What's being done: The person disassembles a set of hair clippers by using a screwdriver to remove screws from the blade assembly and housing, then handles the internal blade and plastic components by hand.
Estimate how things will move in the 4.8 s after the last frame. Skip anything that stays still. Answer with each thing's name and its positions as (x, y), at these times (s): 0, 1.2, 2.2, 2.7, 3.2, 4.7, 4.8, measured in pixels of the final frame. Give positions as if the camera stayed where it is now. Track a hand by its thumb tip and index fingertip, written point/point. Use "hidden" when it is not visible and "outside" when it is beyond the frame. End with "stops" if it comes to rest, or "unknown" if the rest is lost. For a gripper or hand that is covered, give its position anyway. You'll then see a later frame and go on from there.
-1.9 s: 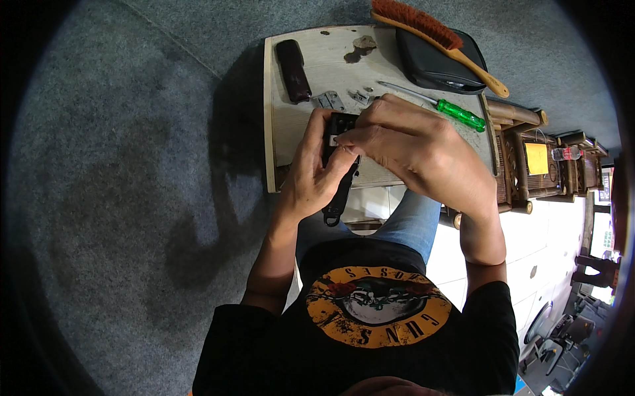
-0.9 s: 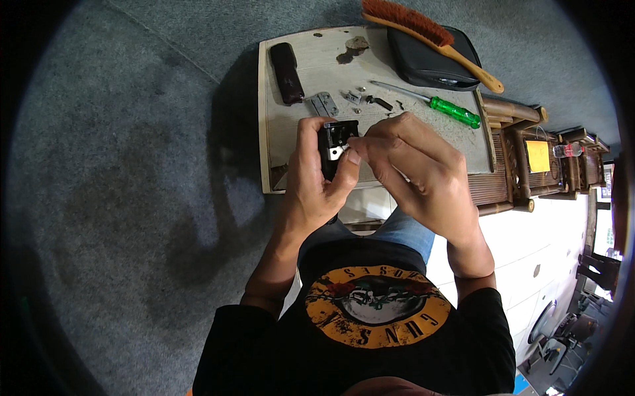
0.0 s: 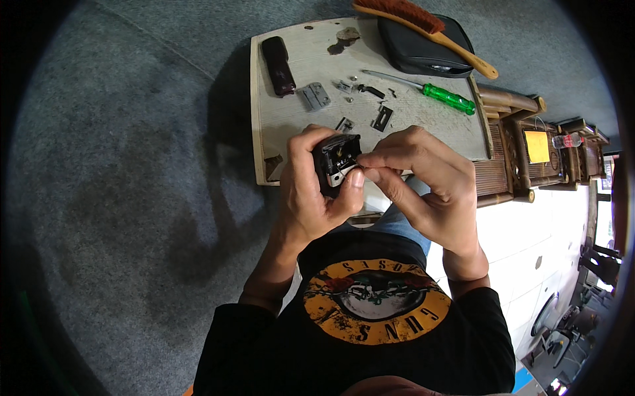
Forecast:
black hair clipper body: (336, 168) (344, 184) (341, 188) (337, 186) (329, 167) (340, 188) (342, 190)
left hand: (361, 170)/(333, 132) (363, 194)/(359, 155) (359, 203)/(363, 160) (361, 189)/(342, 146) (349, 173)/(326, 136) (320, 185)/(339, 153) (323, 186)/(341, 155)
right hand: (373, 176)/(369, 161) (383, 215)/(360, 196) (378, 213)/(359, 190) (361, 191)/(346, 168) (360, 177)/(353, 130) (347, 201)/(369, 168) (348, 202)/(371, 169)

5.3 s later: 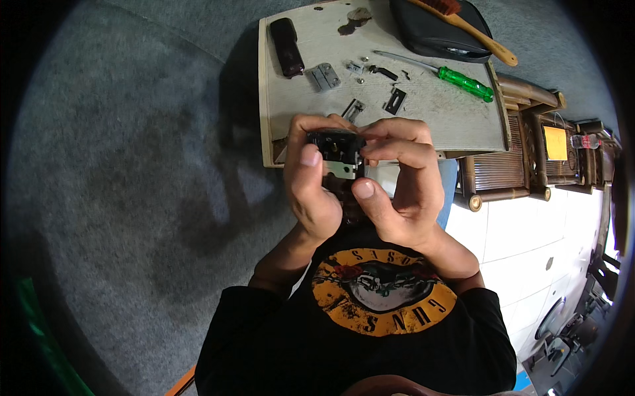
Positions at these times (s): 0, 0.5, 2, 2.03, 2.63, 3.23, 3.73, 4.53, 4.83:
black hair clipper body: (341, 171) (345, 168) (327, 156) (325, 150) (307, 133) (310, 128) (313, 132) (316, 135) (318, 138)
small black clipper lever: (385, 72) (385, 72) (385, 72) (385, 72) (385, 72) (385, 72) (385, 72) (376, 68) (364, 77)
left hand: (301, 148)/(345, 127) (290, 131)/(344, 127) (282, 113)/(331, 111) (279, 108)/(329, 106) (266, 87)/(310, 93) (272, 87)/(317, 99) (277, 90)/(321, 102) (280, 89)/(324, 97) (283, 88)/(328, 96)
right hand: (349, 184)/(367, 146) (325, 172)/(340, 110) (400, 116)/(405, 86) (417, 104)/(420, 83) (420, 89)/(418, 82) (420, 93)/(419, 83) (417, 89)/(420, 84) (387, 72)/(391, 65) (370, 90)/(373, 77)

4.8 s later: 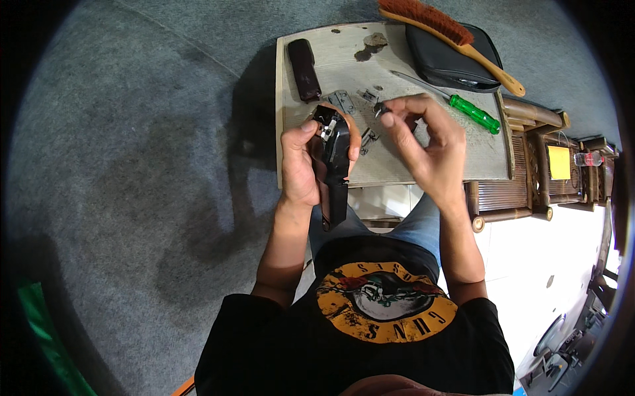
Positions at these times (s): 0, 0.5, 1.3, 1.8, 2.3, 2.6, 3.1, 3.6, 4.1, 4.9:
black hair clipper body: (332, 165) (346, 167) (349, 167) (351, 167) (352, 166) (351, 168) (353, 170) (349, 170) stops
green-handled screwdriver: (452, 100) (452, 100) (452, 100) (452, 100) (452, 100) (452, 100) (452, 100) (452, 100) (452, 100) (454, 156)
small black clipper lever: (380, 109) (373, 141) (368, 141) (369, 137) (369, 138) (368, 139) (368, 137) (367, 143) hidden hidden
left hand: (301, 115)/(344, 124) (335, 134)/(357, 127) (334, 133)/(351, 129) (341, 130)/(351, 130) (344, 131)/(351, 127) (342, 135)/(350, 130) (362, 142)/(353, 129) (358, 136)/(352, 129) (352, 132)/(354, 130) (350, 128)/(357, 126)
right hand: (384, 121)/(388, 108) (371, 152)/(380, 135) (370, 151)/(377, 138) (375, 147)/(381, 138) (373, 142)/(372, 135) (369, 146)/(373, 138) (371, 145)/(372, 138) (370, 148)/(370, 141) (420, 125)/(424, 117) (469, 175)/(472, 154)

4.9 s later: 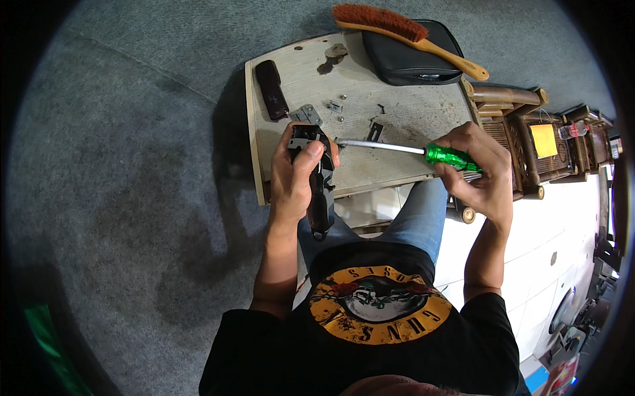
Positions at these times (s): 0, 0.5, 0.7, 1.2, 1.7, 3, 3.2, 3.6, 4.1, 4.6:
green-handled screwdriver: (423, 151) (415, 156) (420, 160) (419, 159) (421, 157) (426, 163) stops
left hand: (316, 140)/(325, 137) (315, 139)/(324, 137) (322, 142)/(326, 138) (326, 143)/(326, 138) (327, 144)/(329, 141) (318, 163)/(323, 139) (312, 156)/(323, 136) (338, 164)/(327, 140) (344, 163)/(327, 140) (348, 163)/(326, 139)
right hand: (441, 167)/(440, 146) (434, 173)/(433, 150) (434, 178)/(436, 147) (433, 174)/(451, 158) (433, 172)/(451, 156) (441, 174)/(456, 165) (435, 177)/(453, 164) (434, 177)/(450, 167) (434, 183)/(444, 157) (437, 187)/(456, 162)

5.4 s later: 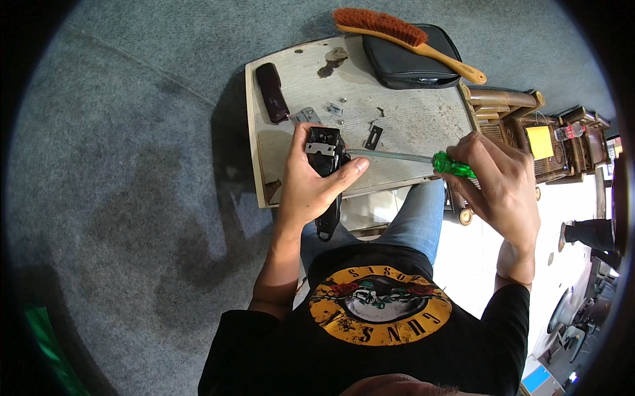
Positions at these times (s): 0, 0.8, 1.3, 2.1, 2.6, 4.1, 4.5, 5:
right hand: (439, 176)/(457, 157) (436, 182)/(450, 159) (432, 175)/(451, 159) (429, 176)/(444, 163) (430, 180)/(445, 163) (429, 187)/(451, 176) (429, 168)/(448, 154) (429, 165)/(450, 155)

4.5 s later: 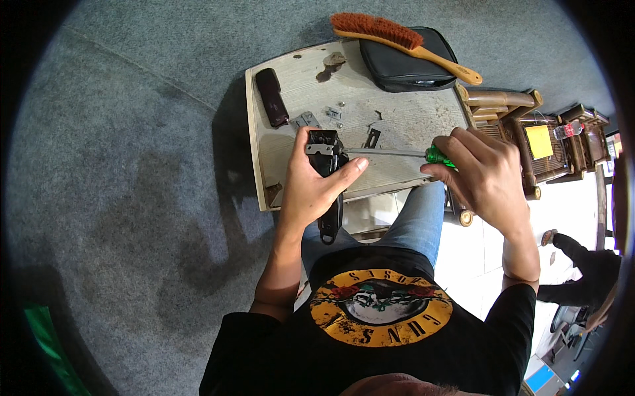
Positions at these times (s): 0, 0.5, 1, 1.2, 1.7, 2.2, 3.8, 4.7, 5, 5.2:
green-handled screwdriver: (424, 154) (424, 154) (423, 153) (426, 164) (424, 164) (424, 167) (427, 162) (425, 171) (426, 154) (425, 161)
right hand: (426, 169)/(445, 155) (426, 166)/(447, 155) (427, 170)/(445, 154) (427, 178)/(443, 162) (429, 178)/(445, 164) (428, 184)/(437, 168) (428, 169)/(445, 155) (428, 188)/(438, 169) (437, 162)/(445, 147) (428, 178)/(442, 161)

